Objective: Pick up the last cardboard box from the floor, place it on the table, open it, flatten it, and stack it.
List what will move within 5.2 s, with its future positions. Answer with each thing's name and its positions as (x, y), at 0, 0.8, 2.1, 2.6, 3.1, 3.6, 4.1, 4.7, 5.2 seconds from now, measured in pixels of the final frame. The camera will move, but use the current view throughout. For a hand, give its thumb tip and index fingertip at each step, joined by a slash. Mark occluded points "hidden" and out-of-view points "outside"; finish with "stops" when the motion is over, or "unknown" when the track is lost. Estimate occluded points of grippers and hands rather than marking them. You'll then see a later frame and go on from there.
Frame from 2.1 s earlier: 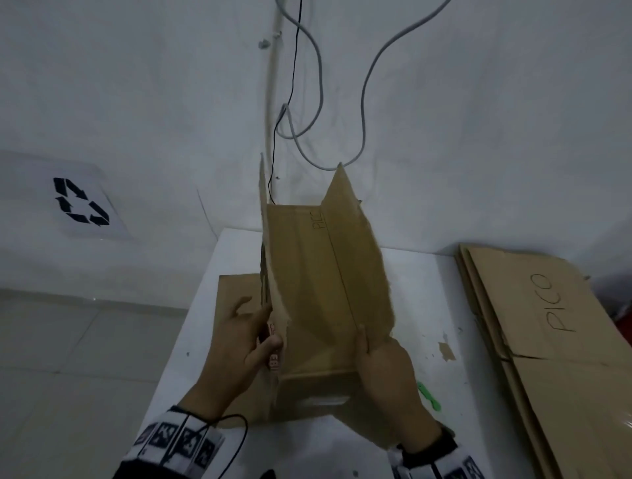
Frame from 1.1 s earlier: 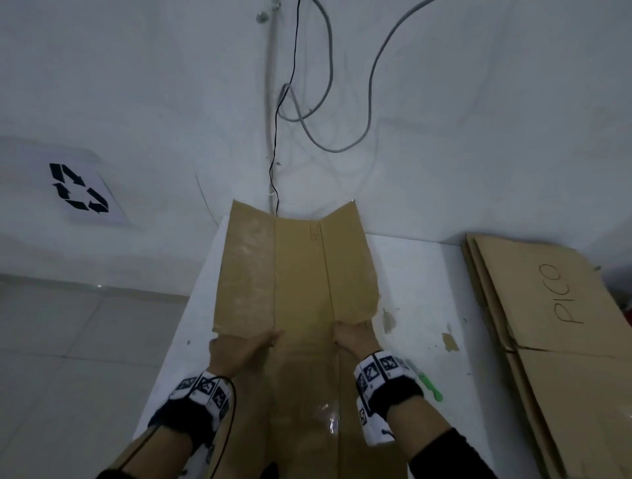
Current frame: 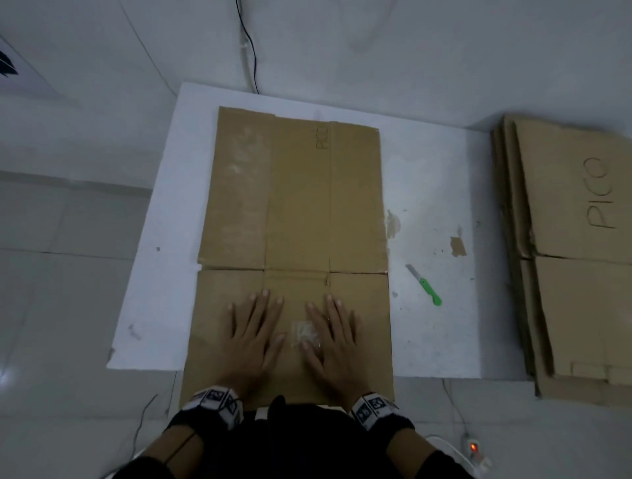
brown cardboard box: (296, 272) (295, 255) (296, 233) (296, 237) (297, 246) (312, 292) (379, 337) outside (610, 274)
left hand: (280, 334)/(278, 303) (289, 255)/(281, 233) (291, 137)/(280, 116) (250, 220)/(228, 198) (243, 230)/(190, 232) (232, 283)/(228, 280) (287, 321)/(283, 299) (630, 246)/(616, 253) (554, 250)/(517, 250)
right hand: (305, 343)/(312, 306) (309, 255)/(326, 225) (323, 141)/(332, 119) (355, 230)/(370, 210) (373, 249)/(391, 246) (397, 296)/(401, 295) (483, 354)/(481, 340) outside outside

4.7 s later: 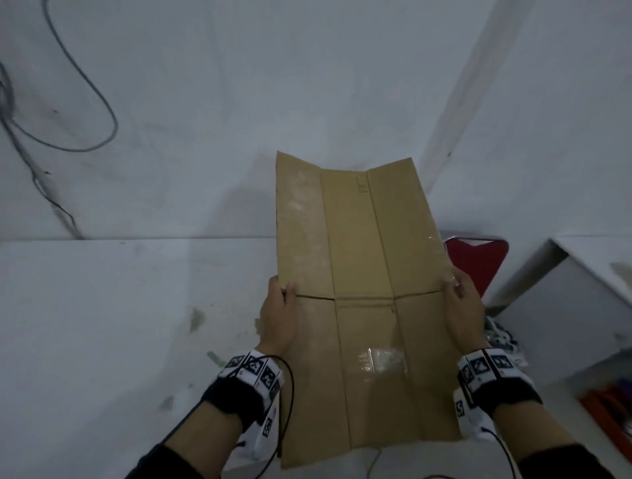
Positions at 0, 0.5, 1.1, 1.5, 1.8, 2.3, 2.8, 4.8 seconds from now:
brown cardboard box: (365, 301) (373, 317) (368, 313) (370, 321) (377, 296) (364, 179) (345, 196) (226, 419)
stack of flattened cardboard boxes: hidden hidden (362, 331) (362, 339) (365, 312) (351, 177) (333, 195) (217, 407)
left hand: (287, 282)/(288, 289) (315, 307)/(300, 315) (322, 284)/(306, 296) (326, 288)/(314, 303) (336, 268)/(318, 279) (317, 202)/(300, 192) (297, 207)/(285, 193) (140, 471)/(141, 472)
right hand: (443, 277)/(446, 269) (429, 298)/(425, 305) (409, 284)/(406, 297) (409, 300)/(408, 307) (425, 278)/(423, 270) (417, 209)/(415, 192) (399, 212)/(393, 204) (296, 359)/(297, 341)

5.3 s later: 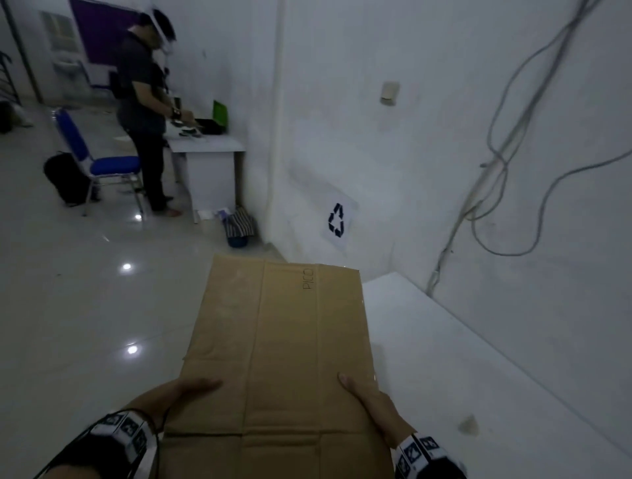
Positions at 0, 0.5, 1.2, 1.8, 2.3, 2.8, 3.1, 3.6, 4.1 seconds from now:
brown cardboard box: (281, 395) (214, 308) (232, 237) (249, 248) (251, 291) (262, 320) (266, 327) (258, 320) (264, 320)
stack of flattened cardboard boxes: (281, 395) (214, 308) (232, 237) (249, 248) (251, 291) (262, 320) (266, 327) (257, 321) (261, 322)
left hand: (220, 396)/(224, 391) (169, 276)/(166, 287) (207, 210)/(204, 222) (247, 225)/(244, 234) (252, 272)/(251, 277) (263, 301)/(262, 305) (268, 306)/(267, 309) (227, 327)/(243, 318) (223, 333)/(243, 327)
right hand: (342, 384)/(349, 391) (266, 295)/(267, 305) (264, 234)/(265, 247) (267, 254)/(268, 273) (267, 295)/(267, 314) (277, 325)/(279, 339) (280, 331)/(286, 345) (231, 346)/(250, 340) (228, 356)/(247, 345)

